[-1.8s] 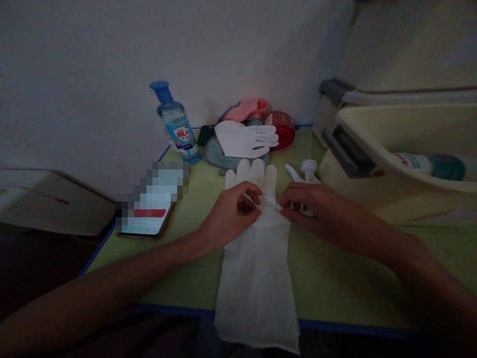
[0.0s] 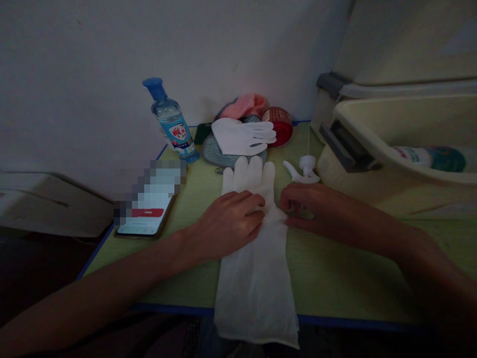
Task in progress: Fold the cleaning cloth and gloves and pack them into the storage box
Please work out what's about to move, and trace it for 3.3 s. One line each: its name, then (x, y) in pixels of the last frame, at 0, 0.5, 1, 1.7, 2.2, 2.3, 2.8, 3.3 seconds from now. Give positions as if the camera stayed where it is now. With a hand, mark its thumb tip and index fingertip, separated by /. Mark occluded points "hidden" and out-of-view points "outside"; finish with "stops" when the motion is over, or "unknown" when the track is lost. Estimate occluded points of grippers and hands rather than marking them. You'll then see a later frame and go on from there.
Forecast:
left hand: (261, 219)/(257, 219) (269, 211)/(258, 218) (275, 204)/(268, 206) (267, 205)/(261, 208) (263, 207)/(261, 207) (261, 209)/(264, 210) (259, 210)/(267, 212) (258, 208)/(268, 211)
right hand: (286, 216)/(289, 216) (295, 204)/(286, 205) (288, 214)/(288, 209) (284, 213)/(288, 215) (284, 210)/(282, 219) (287, 209)/(285, 221) (275, 324)/(272, 303) (248, 332)/(246, 328)

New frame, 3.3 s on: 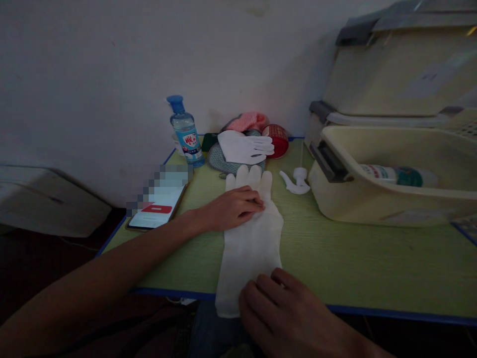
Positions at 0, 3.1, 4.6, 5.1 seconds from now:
long white rubber glove: (252, 244) (255, 224) (254, 221) (253, 219)
left hand: (256, 211)/(265, 214) (234, 246)/(246, 255) unknown
right hand: (246, 310)/(243, 310) (249, 184)/(251, 187) (243, 185)/(243, 186) (243, 185)/(246, 181)

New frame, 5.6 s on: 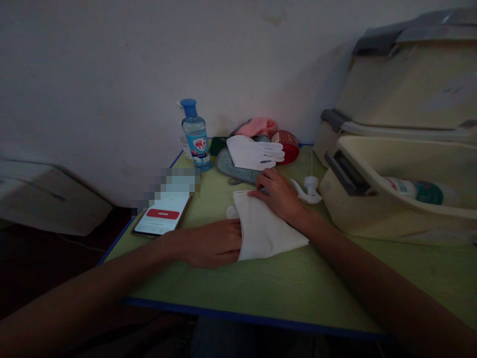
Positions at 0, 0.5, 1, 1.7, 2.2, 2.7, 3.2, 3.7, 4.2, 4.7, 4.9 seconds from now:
long white rubber glove: (263, 230) (263, 229) (261, 225) (257, 211) (258, 210) (262, 212) (263, 214) (263, 216) (262, 211) (278, 213) (284, 222)
right hand: (251, 192)/(256, 191) (250, 192)/(257, 189) (250, 193)/(256, 189) (250, 191)/(256, 187) (251, 189)/(260, 182) (253, 185)/(261, 174) (292, 274)/(307, 260) (294, 242)/(288, 243) (292, 232)/(281, 233) (309, 208)/(306, 208) (319, 206)/(320, 207)

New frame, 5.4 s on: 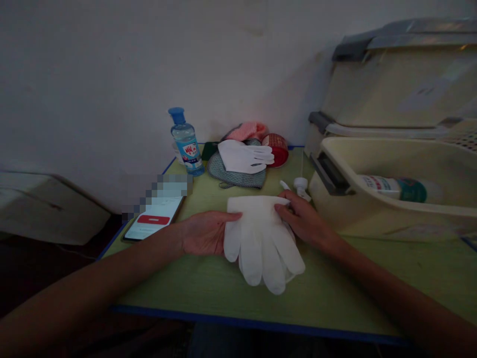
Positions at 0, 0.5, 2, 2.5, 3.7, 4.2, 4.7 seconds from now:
long white rubber glove: (262, 239) (258, 233) (266, 233) (268, 233) (264, 231) (258, 230) (256, 229)
left hand: (245, 215)/(258, 225) (239, 210)/(249, 221) (288, 245)/(282, 202) (288, 250)/(282, 205) (270, 237)/(263, 199) (263, 236)/(261, 197) (256, 243)/(258, 199)
right hand: (276, 205)/(278, 208) (273, 203)/(276, 205) (287, 239)/(279, 215) (289, 247)/(290, 233) (273, 210)/(257, 197) (256, 227)/(255, 197) (253, 237)/(254, 201)

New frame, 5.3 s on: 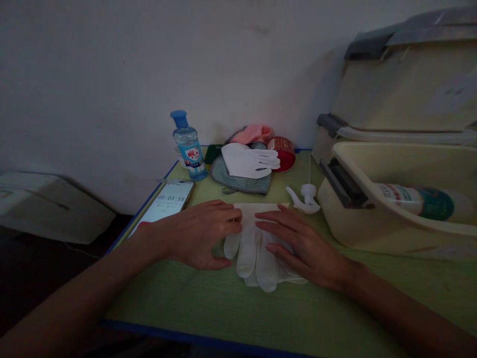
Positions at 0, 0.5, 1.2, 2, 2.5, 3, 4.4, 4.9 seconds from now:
left hand: (231, 259)/(236, 237) (235, 221)/(239, 218) (234, 226)/(233, 201) (236, 232)/(241, 203) (237, 212)/(233, 189) (235, 215)/(236, 185) (232, 221)/(241, 221) (237, 220)/(246, 227)
right hand: (267, 244)/(253, 225) (260, 258)/(249, 241) (261, 242)/(259, 212) (259, 248)/(246, 239) stops

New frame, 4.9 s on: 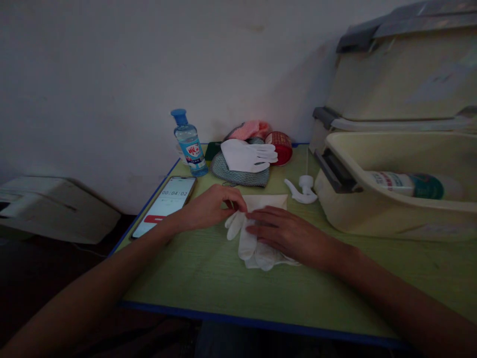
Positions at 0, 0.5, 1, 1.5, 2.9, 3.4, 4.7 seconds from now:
left hand: (238, 210)/(246, 217) (236, 214)/(241, 221) (246, 208)/(242, 213) (251, 209)/(246, 211) (250, 214)/(247, 201) stops
right hand: (258, 235)/(246, 229) (258, 235)/(246, 228) (258, 234)/(247, 228) (260, 231)/(255, 228) (271, 234)/(262, 234) (277, 263)/(281, 268) (271, 235)/(272, 241)

